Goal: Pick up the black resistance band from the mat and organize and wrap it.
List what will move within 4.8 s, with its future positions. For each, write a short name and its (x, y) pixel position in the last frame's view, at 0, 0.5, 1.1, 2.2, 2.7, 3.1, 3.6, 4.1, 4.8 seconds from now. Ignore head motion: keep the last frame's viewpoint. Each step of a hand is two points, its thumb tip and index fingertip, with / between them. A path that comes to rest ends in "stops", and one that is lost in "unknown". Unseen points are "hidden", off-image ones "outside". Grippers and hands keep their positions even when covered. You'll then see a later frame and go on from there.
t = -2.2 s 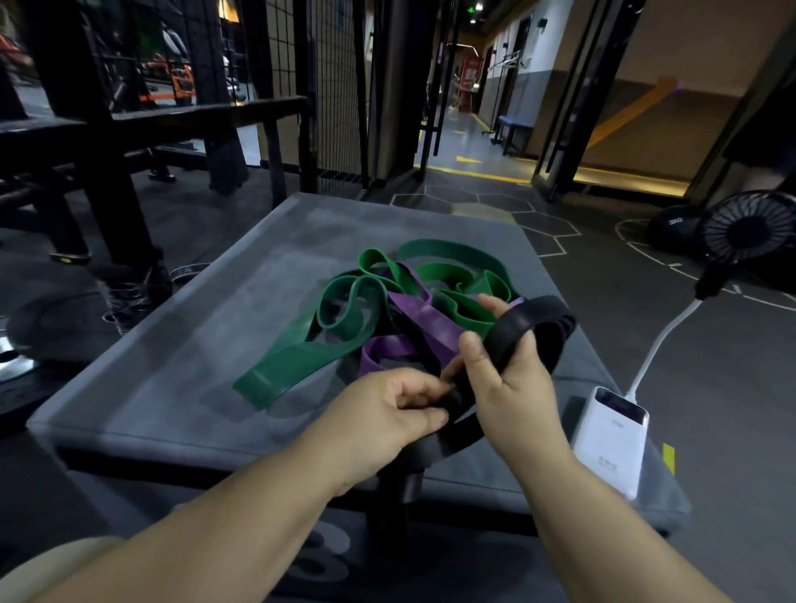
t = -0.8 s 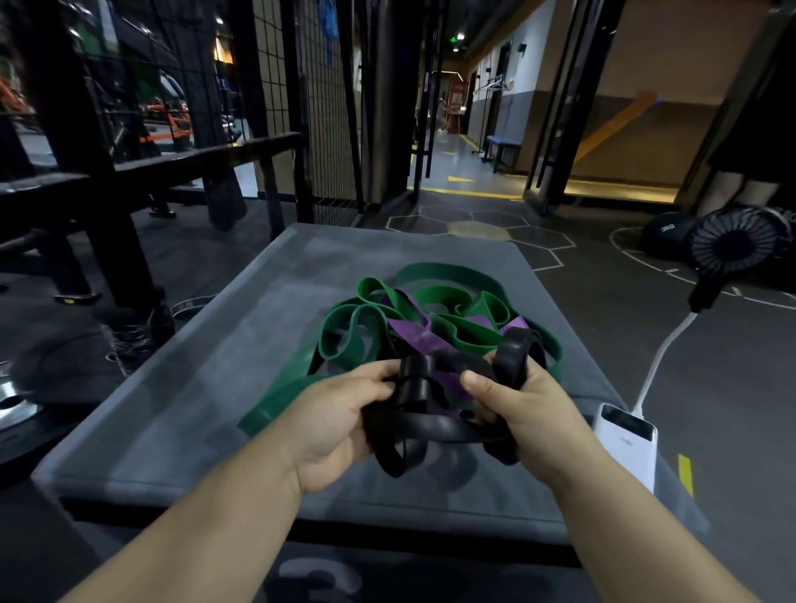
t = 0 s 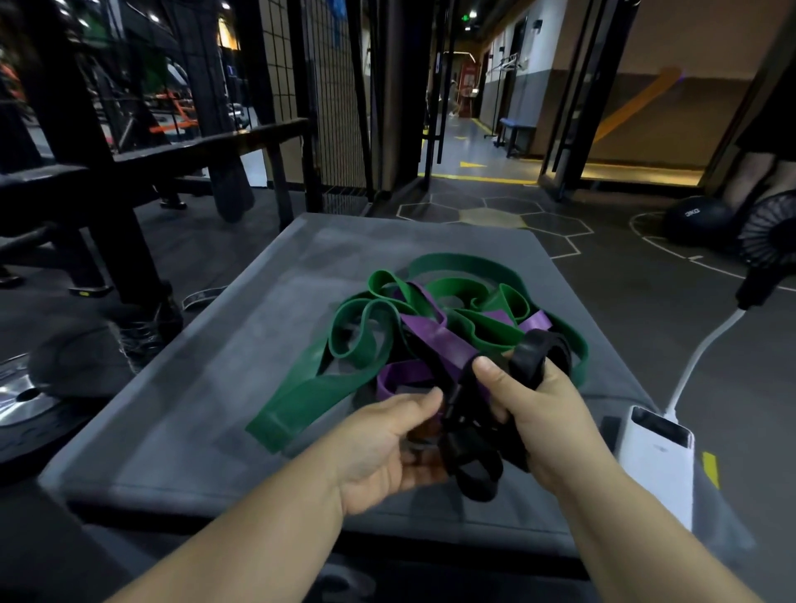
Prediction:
black resistance band: (498, 404) (487, 404) (477, 414) (492, 394) (506, 399) (548, 384) (543, 379) (537, 383) (520, 395)
left hand: (448, 396)/(462, 404) (416, 390)/(410, 382) (409, 375)/(426, 404) (399, 374)/(403, 398) (418, 417)/(413, 410) (393, 402)/(400, 399) (408, 443)/(388, 420) (398, 362)/(396, 382) (358, 346)/(359, 328)
right hand: (479, 359)/(493, 373) (445, 401)/(452, 385) (432, 404)/(441, 387) (437, 466)/(467, 413) (488, 377)/(512, 406) (522, 353)/(539, 373) (509, 359)/(523, 368) (505, 361)/(526, 375) (498, 368)/(529, 396)

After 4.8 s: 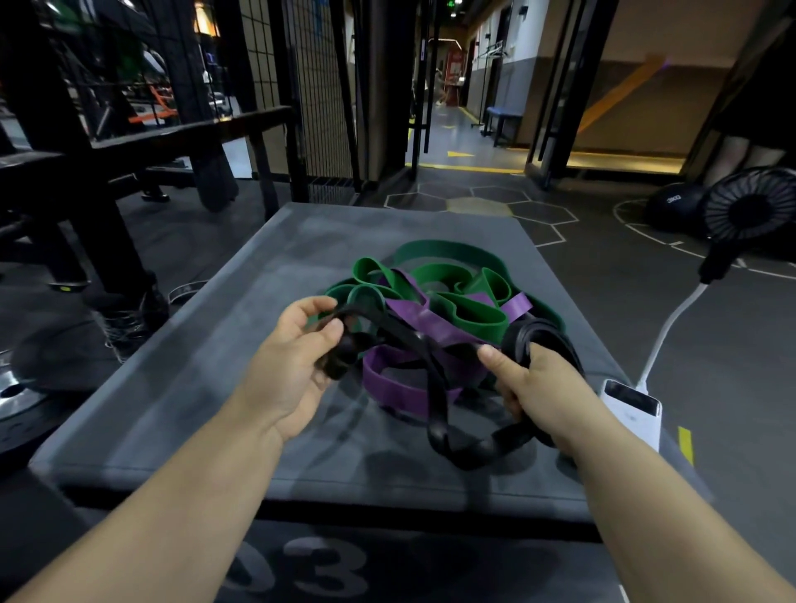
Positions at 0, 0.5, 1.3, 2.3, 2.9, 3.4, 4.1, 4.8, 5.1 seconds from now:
black resistance band: (498, 367) (521, 350) (532, 348) (539, 339) (548, 346) (556, 340) (543, 346) (482, 367) (459, 378)
left hand: (342, 325)/(343, 307) (321, 314)/(332, 304) (296, 339)/(334, 323) (339, 316)/(342, 326) (380, 381)/(361, 376) (350, 338)/(372, 342) (357, 337)/(357, 353) (358, 317)/(367, 330) (362, 304)/(356, 325)
right hand: (477, 343)/(507, 369) (554, 306)/(551, 339) (589, 288)/(590, 328) (604, 285)/(597, 315) (602, 284)/(596, 319) (600, 284)/(600, 326) (568, 293)/(558, 331) (455, 391)/(465, 391) (447, 431)/(448, 418)

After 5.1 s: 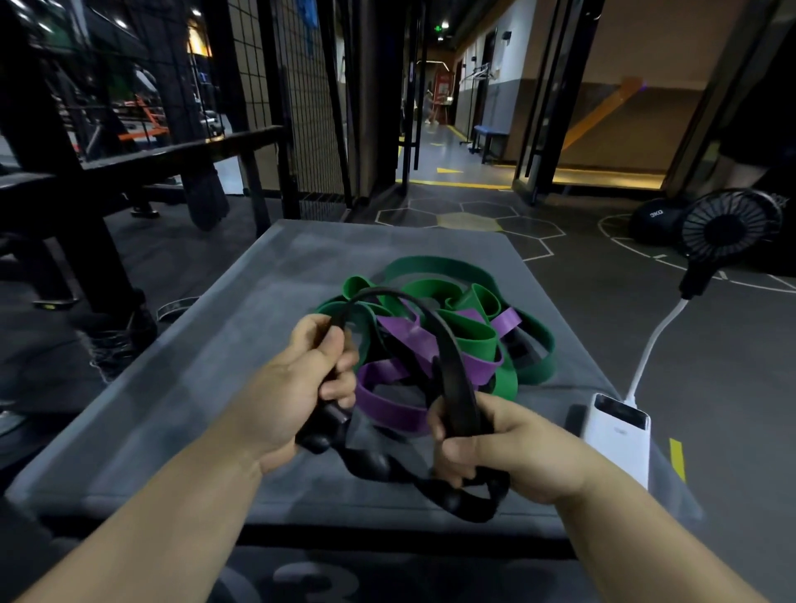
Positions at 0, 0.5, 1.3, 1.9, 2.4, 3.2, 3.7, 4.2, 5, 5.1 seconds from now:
black resistance band: (448, 398) (441, 436) (473, 443) (465, 463) (454, 470) (447, 431) (447, 438) (443, 435) (356, 357) (352, 353)
left hand: (351, 325)/(345, 345) (352, 337)/(356, 396) (393, 432)/(426, 431) (427, 400)/(436, 391) (425, 400)/(435, 405) (443, 438)/(432, 409) (430, 430)/(419, 367) (436, 406)/(431, 386) (307, 294)/(303, 309) (298, 295)/(293, 311)
right hand: (436, 452)/(438, 438) (496, 390)/(513, 473) (508, 352)/(509, 407) (482, 418)/(484, 425) (475, 433)/(464, 439) (479, 390)/(447, 367) (464, 419)/(444, 400) (452, 385)/(452, 378) (411, 467)/(403, 435) (415, 448)/(408, 428)

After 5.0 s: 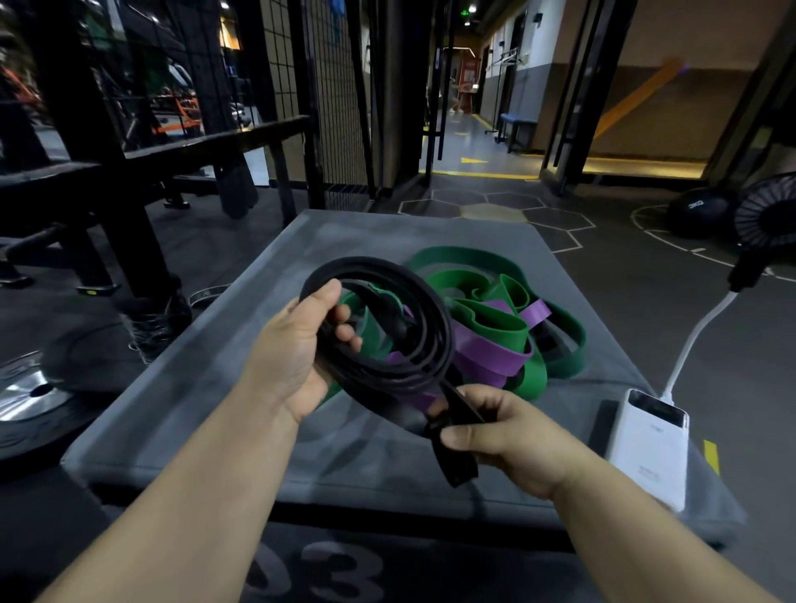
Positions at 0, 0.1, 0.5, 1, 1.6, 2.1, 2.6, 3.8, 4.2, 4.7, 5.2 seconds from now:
black resistance band: (388, 342) (384, 338) (382, 334) (380, 337) (363, 323) (373, 346) (377, 345) (381, 346) (382, 357) (405, 420) (448, 440)
left hand: (341, 278)/(337, 293) (332, 279)/(327, 294) (329, 280)/(321, 300) (321, 276)/(312, 300) (298, 265)/(292, 291) (316, 285)/(308, 302) (326, 287)/(322, 302) (330, 289)/(317, 309) (341, 302)/(318, 323) (396, 392)/(406, 369) (467, 398)/(461, 379)
right hand: (441, 452)/(432, 421) (446, 434)/(438, 413) (480, 404)/(464, 366) (485, 365)/(484, 374) (526, 367)/(511, 366) (521, 340)/(490, 354) (503, 385)/(508, 373) (527, 376)/(481, 417) (491, 383)/(479, 386) (467, 410)/(467, 357) (462, 405)/(441, 369)

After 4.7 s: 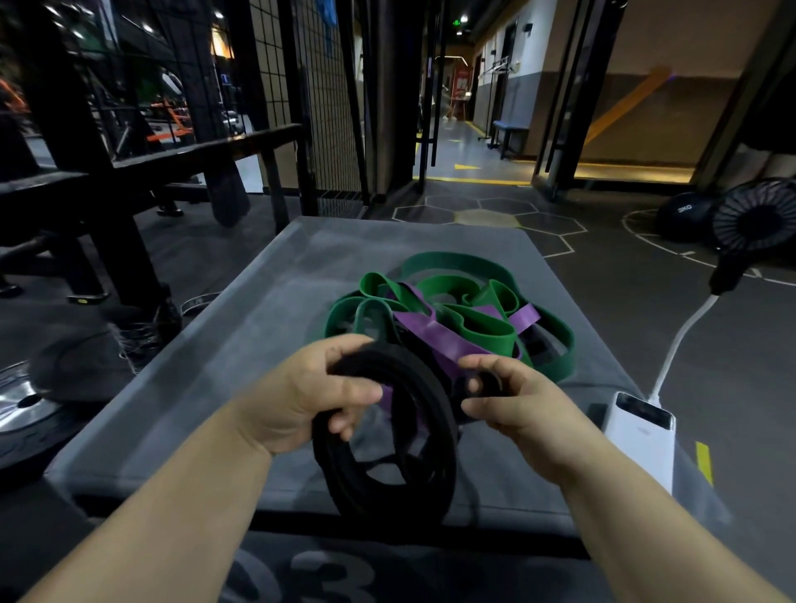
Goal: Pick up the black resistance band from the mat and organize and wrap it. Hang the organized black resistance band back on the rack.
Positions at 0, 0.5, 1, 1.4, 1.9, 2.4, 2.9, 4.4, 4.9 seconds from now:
black resistance band: (392, 429) (434, 448) (436, 440) (431, 448) (439, 448) (442, 449) (440, 449) outside hidden
left hand: (380, 401)/(392, 377) (451, 406)/(446, 387) (446, 380)/(438, 373) (433, 387)/(405, 358) (433, 418)/(421, 408) (430, 425)/(433, 410) (469, 409)/(452, 391) (15, 397)/outside unknown
right hand: (454, 417)/(454, 364) (449, 412)/(428, 376) (480, 347)/(425, 374) (443, 427)/(428, 388) (447, 416)/(433, 407) (446, 402)/(437, 393) (446, 434)/(422, 399) outside/(7, 343) unknown

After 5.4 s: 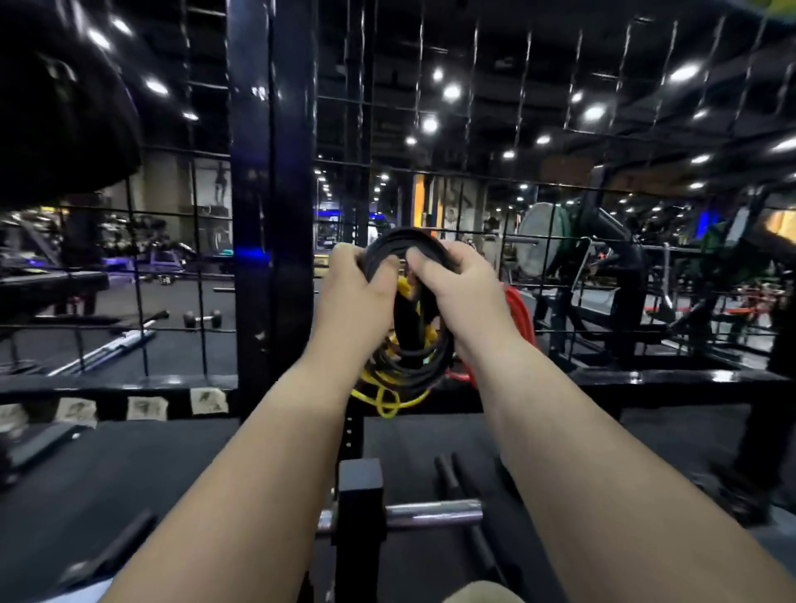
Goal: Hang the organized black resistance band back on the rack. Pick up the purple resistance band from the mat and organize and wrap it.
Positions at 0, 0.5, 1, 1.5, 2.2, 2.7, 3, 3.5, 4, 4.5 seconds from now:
black resistance band: (405, 311) (392, 298) (394, 307) (393, 315) (385, 313) (385, 317) (385, 317) hidden hidden hidden
left hand: (389, 252)/(374, 261) (372, 261)/(365, 256) (372, 248)/(369, 277) (370, 247)/(369, 261) (364, 340)/(330, 325) (443, 418)/(443, 440) (594, 442)/(591, 462) outside outside outside
right hand: (406, 251)/(407, 262) (391, 256)/(401, 261) (401, 228)/(400, 273) (408, 242)/(415, 269) (426, 319)/(438, 300) (514, 397)/(509, 424) (651, 448)/(635, 474) outside outside outside

